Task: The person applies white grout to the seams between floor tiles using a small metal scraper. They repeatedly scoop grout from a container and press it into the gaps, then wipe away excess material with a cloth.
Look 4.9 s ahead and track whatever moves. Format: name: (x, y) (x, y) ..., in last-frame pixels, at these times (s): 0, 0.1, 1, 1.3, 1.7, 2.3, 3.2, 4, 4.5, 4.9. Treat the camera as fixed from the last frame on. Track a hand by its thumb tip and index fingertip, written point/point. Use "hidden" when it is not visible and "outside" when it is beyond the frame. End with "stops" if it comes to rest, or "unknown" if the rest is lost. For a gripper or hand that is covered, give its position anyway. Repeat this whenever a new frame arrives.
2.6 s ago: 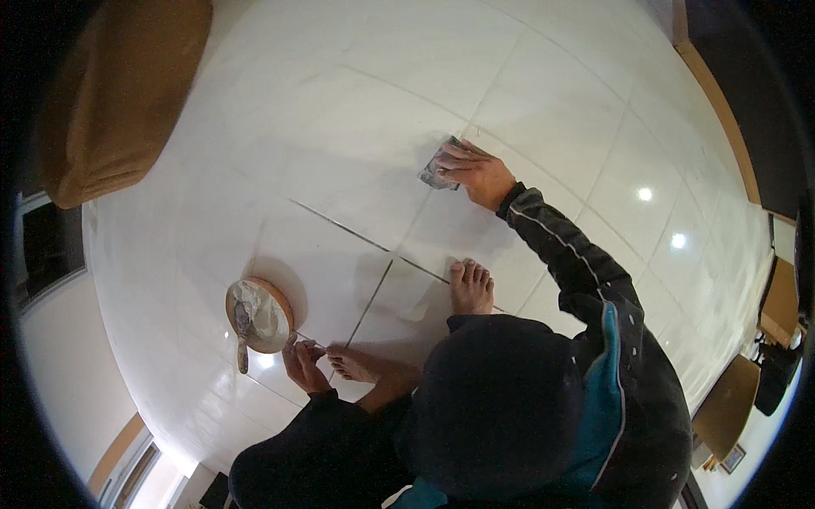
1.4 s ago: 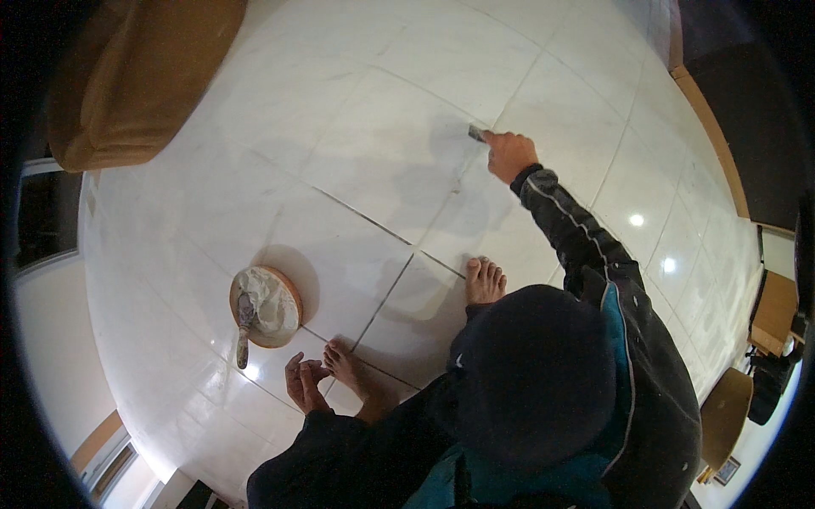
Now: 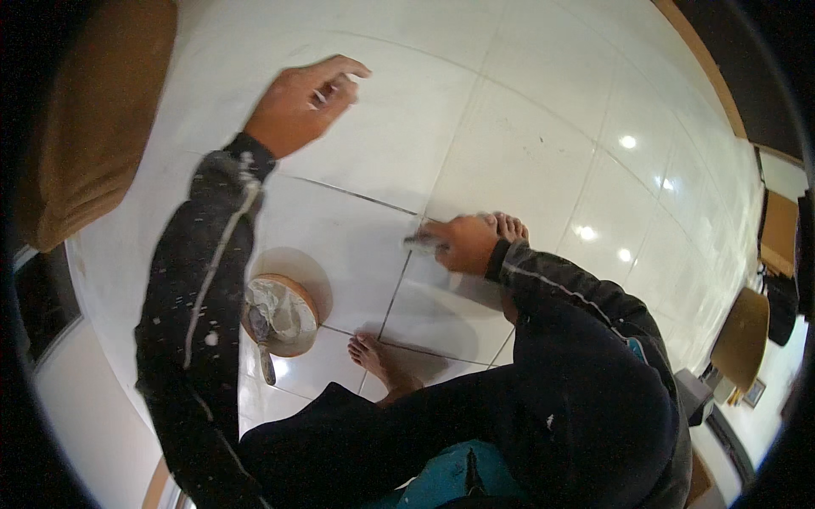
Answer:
wide flat grout scraper: (425, 242) (444, 224) (457, 301) (456, 305) (496, 211) (506, 112) (605, 178) (539, 241) (488, 245) (441, 285)
left hand: (347, 92)/(358, 79) (386, 120)/(396, 107) (457, 288)/(471, 263) (447, 310)/(456, 288) (358, 285)/(357, 264) (354, 333)/(353, 318) (352, 307)/(354, 288) (344, 316)/(344, 299) (369, 302)/(369, 276) (432, 291)/(433, 270)
right hand: (450, 251)/(428, 234) (462, 230)/(448, 210) (472, 306)/(478, 282) (468, 306)/(477, 274) (507, 215)/(505, 198) (524, 115)/(496, 110) (612, 181)/(612, 167) (543, 250)/(545, 233) (498, 252)/(495, 228) (449, 290)/(433, 246)

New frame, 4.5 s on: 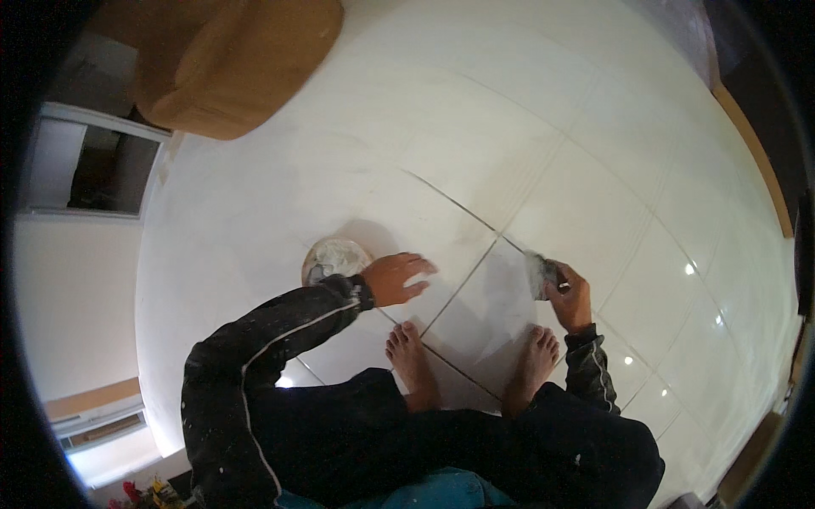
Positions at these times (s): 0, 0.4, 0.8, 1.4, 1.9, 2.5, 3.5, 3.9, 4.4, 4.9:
wide flat grout scraper: (542, 275) (495, 290) (427, 206) (413, 188) (415, 184) (394, 174) (450, 189) (451, 193) (411, 201) (464, 223)
left hand: (427, 289)/(435, 268) (484, 297)/(491, 280) (410, 217)/(412, 204) (393, 197)/(411, 185) (397, 198)/(416, 182) (381, 193)/(386, 176) (444, 209)/(442, 195) (436, 208)/(447, 188) (389, 209)/(411, 195) (451, 229)/(453, 225)
right hand: (549, 282)/(551, 261) (500, 296)/(498, 247) (598, 318)/(610, 293) (588, 382)/(598, 368) (579, 389)/(588, 378) (571, 378)/(580, 367) (571, 387)/(581, 376) (570, 385)/(579, 376) (571, 386)/(580, 376) (542, 332)/(547, 317)

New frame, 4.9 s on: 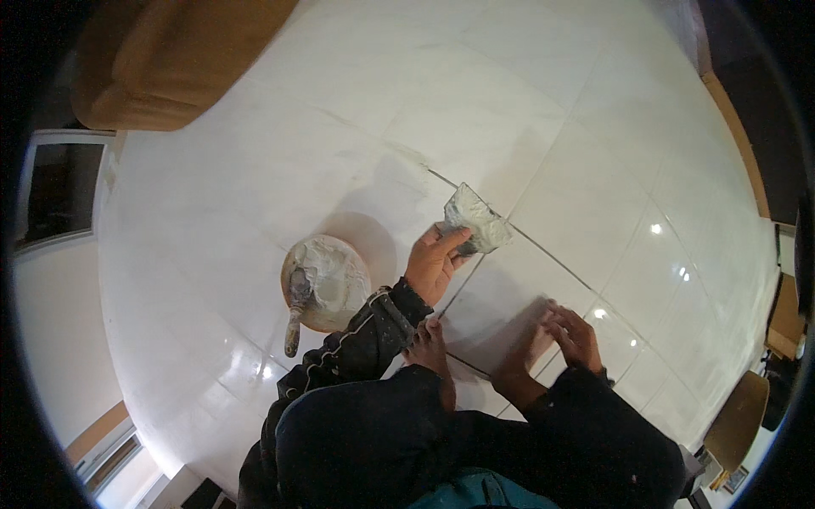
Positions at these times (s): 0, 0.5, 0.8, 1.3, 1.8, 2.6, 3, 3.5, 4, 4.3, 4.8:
wide flat grout scraper: (475, 220) (479, 237) (456, 224) (441, 231) (450, 219) (474, 237) (471, 234) (499, 206) (479, 211) (468, 221) (470, 224)
putty knife with handle: (298, 307) (298, 307) (302, 302) (310, 330) (407, 279) (420, 268) (418, 271) (426, 268) (430, 275) stops
left hand: (463, 228)/(462, 221) (464, 271)/(477, 273) (322, 316)/(303, 304) (309, 365)/(308, 358) (381, 317)/(393, 318) (398, 303)/(408, 302) (395, 306)/(407, 304) (403, 303)/(412, 299) (404, 304)/(412, 296) (404, 307)/(411, 300) (407, 306)/(419, 302)
right hand: (551, 324)/(552, 307) (485, 262)/(474, 263) (475, 242)/(463, 235) (458, 252)/(445, 231) (465, 242)/(460, 218) (489, 253)/(475, 229) (494, 242)/(473, 222) (508, 228)/(507, 210) (497, 232)/(497, 193) (488, 243)/(483, 207) (486, 253)/(478, 228)

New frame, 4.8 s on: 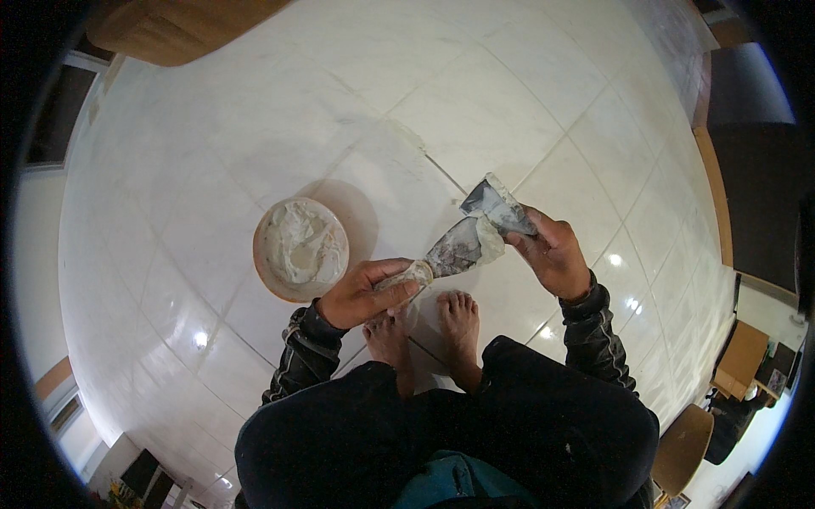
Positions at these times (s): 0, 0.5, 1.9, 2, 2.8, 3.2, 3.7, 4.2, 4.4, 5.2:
wide flat grout scraper: (498, 206) (497, 222) (522, 246) (519, 246) (512, 219) (508, 209) (479, 231) (501, 240) (482, 258) (516, 233)
putty knife with handle: (438, 258) (440, 256) (424, 255) (424, 253) (428, 254) (439, 270) (434, 278) (423, 255) (433, 265) (379, 251)
left hand: (417, 285)/(424, 283) (421, 286)/(430, 281) (399, 283)/(413, 278) (399, 283)/(414, 277) (413, 291)/(421, 268) (409, 290)/(430, 290) (404, 292)/(426, 300) (407, 291)/(416, 270) (418, 289)/(419, 262) (367, 291)/(374, 276)
right hand: (509, 239)/(506, 212) (516, 247)/(504, 207) (536, 230)/(531, 215) (535, 233)/(530, 216) (521, 238)/(521, 207) (523, 242)/(527, 200) (513, 259)/(492, 229) (526, 259)/(515, 222) (507, 267)/(492, 235) (531, 246)/(519, 215)

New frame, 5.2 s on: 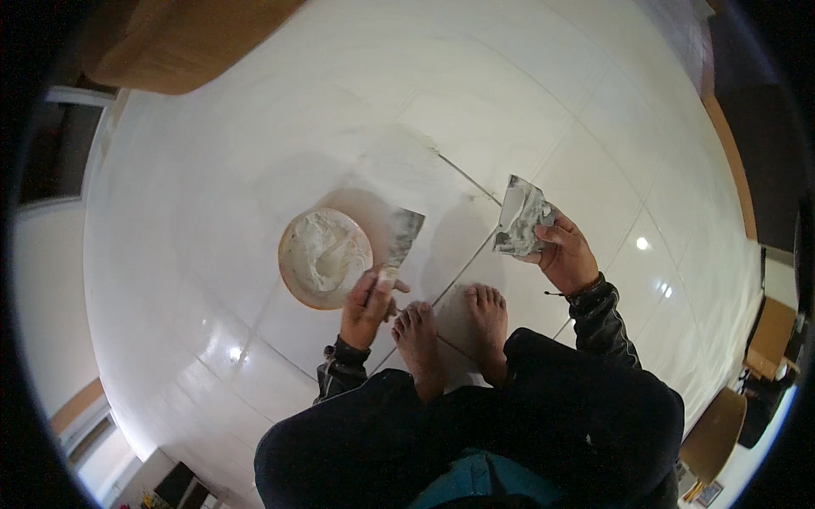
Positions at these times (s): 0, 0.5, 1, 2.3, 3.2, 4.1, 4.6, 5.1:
wide flat grout scraper: (523, 219) (469, 144) (454, 191) (471, 184) (420, 137) (411, 111) (478, 181) (419, 157)
putty knife with handle: (396, 249) (309, 275) stops
left hand: (386, 287)/(393, 274) (297, 299)/(305, 296) (281, 330)/(280, 320) (456, 345)/(457, 336) (459, 337)/(427, 308) (458, 345)/(443, 321) (458, 340)/(451, 330) (460, 336)/(431, 310)
right hand: (539, 230)/(525, 201) (481, 155)/(470, 131) (477, 202)/(456, 185) (494, 187)/(472, 185) (445, 140)/(422, 134) (430, 112)/(408, 105) (495, 181)/(476, 185) (432, 174)/(422, 158)

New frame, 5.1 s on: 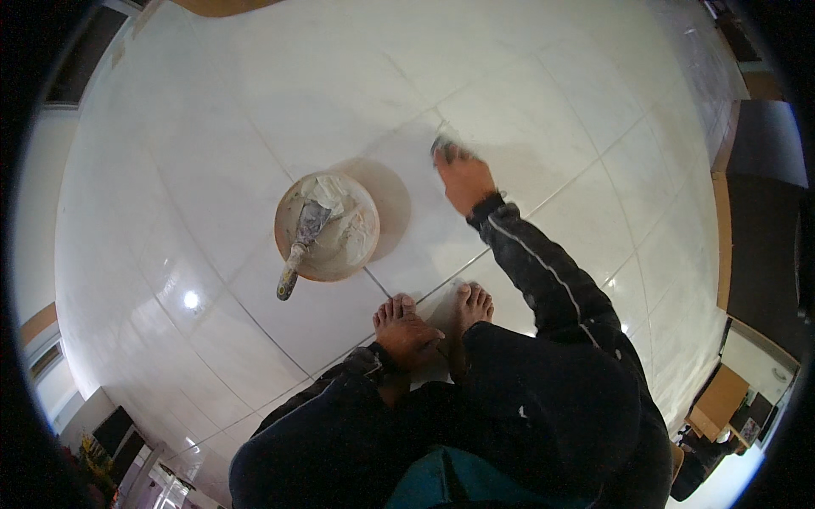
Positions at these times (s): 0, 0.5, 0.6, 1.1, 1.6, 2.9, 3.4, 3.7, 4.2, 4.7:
wide flat grout scraper: (444, 149) (428, 127) (443, 138) (495, 190) (476, 207) (503, 210) (533, 199) (482, 227) (475, 168) (520, 229)
left hand: (439, 334)/(415, 302) (437, 339)/(414, 300) (436, 335)/(409, 300) (431, 332)/(413, 304) (435, 338)/(407, 301) (429, 326)/(417, 309) (430, 340)/(433, 335) (432, 335)/(434, 330) stops
right hand: (453, 169)/(447, 150) (457, 127)/(434, 124) (467, 140)/(443, 137) (514, 194)/(496, 184) (476, 224)/(475, 201) (520, 218)/(504, 214) (534, 212)/(528, 192) (484, 242)/(479, 219) (497, 174)/(478, 168) (535, 234)/(520, 227)

